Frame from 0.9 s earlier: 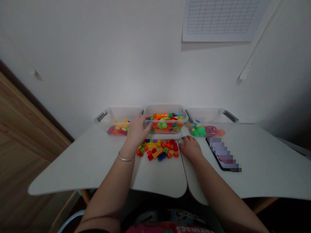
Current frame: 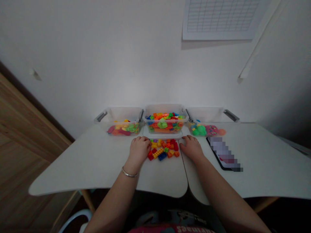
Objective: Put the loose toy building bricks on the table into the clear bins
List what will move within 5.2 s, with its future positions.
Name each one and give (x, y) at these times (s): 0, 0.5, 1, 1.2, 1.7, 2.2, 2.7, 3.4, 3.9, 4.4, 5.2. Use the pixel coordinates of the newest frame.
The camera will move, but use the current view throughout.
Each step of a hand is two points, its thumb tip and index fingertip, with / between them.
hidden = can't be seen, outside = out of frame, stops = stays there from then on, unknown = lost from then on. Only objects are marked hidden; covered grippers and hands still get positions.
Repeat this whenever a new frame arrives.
long yellow brick: (153, 145) (156, 123) (159, 112) (157, 111) (154, 113) stops
small red brick: (141, 154) (141, 154) (141, 154) (141, 154) (141, 154) (141, 154) hidden hidden (136, 147) (136, 145) (146, 115)
left hand: (150, 146)/(151, 147) (151, 127)/(152, 127) (155, 112)/(155, 111) (155, 114)/(155, 110) (150, 113)/(151, 106) (145, 147)/(145, 139) (140, 149)/(140, 140) (141, 150)/(141, 143) (138, 150)/(137, 150) (136, 146)/(138, 147) (149, 115)/(148, 116)

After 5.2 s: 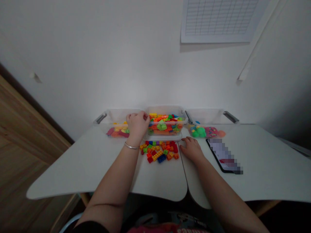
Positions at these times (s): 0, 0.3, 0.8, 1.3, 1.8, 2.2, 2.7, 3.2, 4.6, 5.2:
small yellow brick: (142, 147) (142, 147) (142, 147) (142, 146) (142, 144) (145, 120) (147, 115) hidden hidden hidden
small yellow-orange brick: hidden hidden hidden hidden hidden (142, 151) (142, 151) (142, 151) (142, 146) (147, 124)
left hand: (148, 117)/(147, 118) (151, 120)/(150, 120) (144, 134)/(144, 132) (140, 148)/(141, 146) (141, 146)/(141, 144) (144, 124)/(143, 119) (149, 115)/(148, 112) (148, 117)/(150, 115) (144, 146)/(143, 145) (147, 126)/(146, 123)

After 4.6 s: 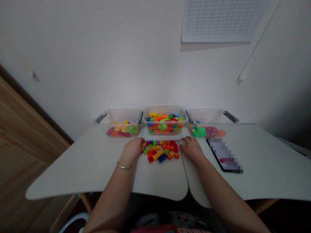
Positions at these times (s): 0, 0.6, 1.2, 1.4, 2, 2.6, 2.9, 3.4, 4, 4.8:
small yellow-orange brick: (143, 146) (148, 123) (152, 117) hidden hidden hidden hidden hidden hidden hidden
dark red square brick: (147, 144) (147, 144) (147, 144) (147, 144) (147, 144) (145, 142) (148, 140) (153, 112) hidden hidden
left hand: (144, 146)/(144, 145) (148, 126)/(147, 122) (154, 118)/(152, 114) (153, 118)/(152, 114) (146, 135)/(147, 134) (145, 145)/(146, 143) (147, 142)/(150, 140) (152, 116)/(152, 108) (152, 116)/(152, 108) (149, 143)/(149, 141)

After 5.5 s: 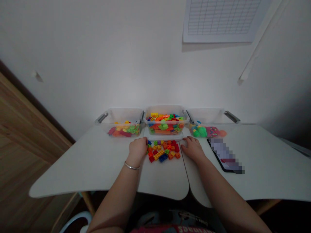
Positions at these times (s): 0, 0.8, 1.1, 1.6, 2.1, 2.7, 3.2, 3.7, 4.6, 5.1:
lime green brick: (148, 146) (150, 120) (155, 112) (156, 115) (156, 115) (156, 115) (156, 115) (156, 115) hidden hidden
small blue brick: (150, 143) (150, 143) (150, 143) (150, 143) (150, 143) (149, 142) (151, 142) (150, 142) (156, 115) (154, 116)
left hand: (144, 145)/(146, 144) (147, 121)/(147, 120) (152, 113)/(152, 112) (153, 114)/(154, 111) (147, 130)/(147, 130) (149, 144)/(148, 139) (151, 145)/(152, 142) (151, 144)/(152, 142) (155, 116)/(155, 114) (155, 121)/(156, 118)

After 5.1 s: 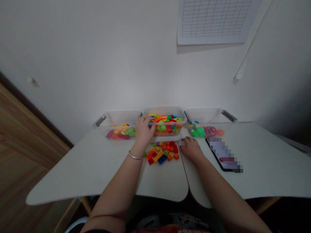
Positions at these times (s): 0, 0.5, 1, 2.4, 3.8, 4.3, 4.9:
red square brick: (176, 151) (176, 149) (177, 145) (179, 117) (179, 120) (179, 120) hidden
red square brick: hidden hidden hidden (172, 144) (172, 144) (176, 145) (177, 123)
left hand: (153, 123)/(154, 120) (161, 146)/(163, 143) (158, 147)/(160, 145) stops
right hand: (182, 146)/(182, 139) (175, 147)/(175, 144) (177, 147)/(175, 144) (179, 117)/(176, 115) (175, 148)/(171, 144) (176, 148)/(174, 145) (177, 128)/(178, 123)

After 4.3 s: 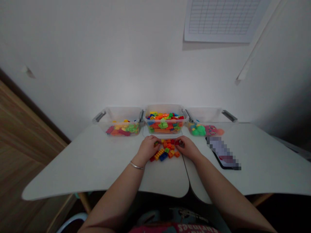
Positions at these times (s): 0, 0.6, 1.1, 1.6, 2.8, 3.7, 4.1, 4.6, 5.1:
red square brick: (177, 142) (180, 120) (176, 118) (176, 118) (176, 118) (176, 118) hidden hidden hidden
red square brick: (173, 146) (173, 146) (173, 146) (173, 146) (176, 142) (183, 109) (177, 108) (175, 116) (175, 116)
right hand: (177, 145)/(175, 143) (180, 126)/(182, 120) (179, 116)/(177, 115) (174, 133)/(171, 132) (176, 144)/(174, 142) (182, 113)/(185, 106) (177, 110)/(176, 106) (179, 116)/(175, 113) (173, 141)/(167, 140)

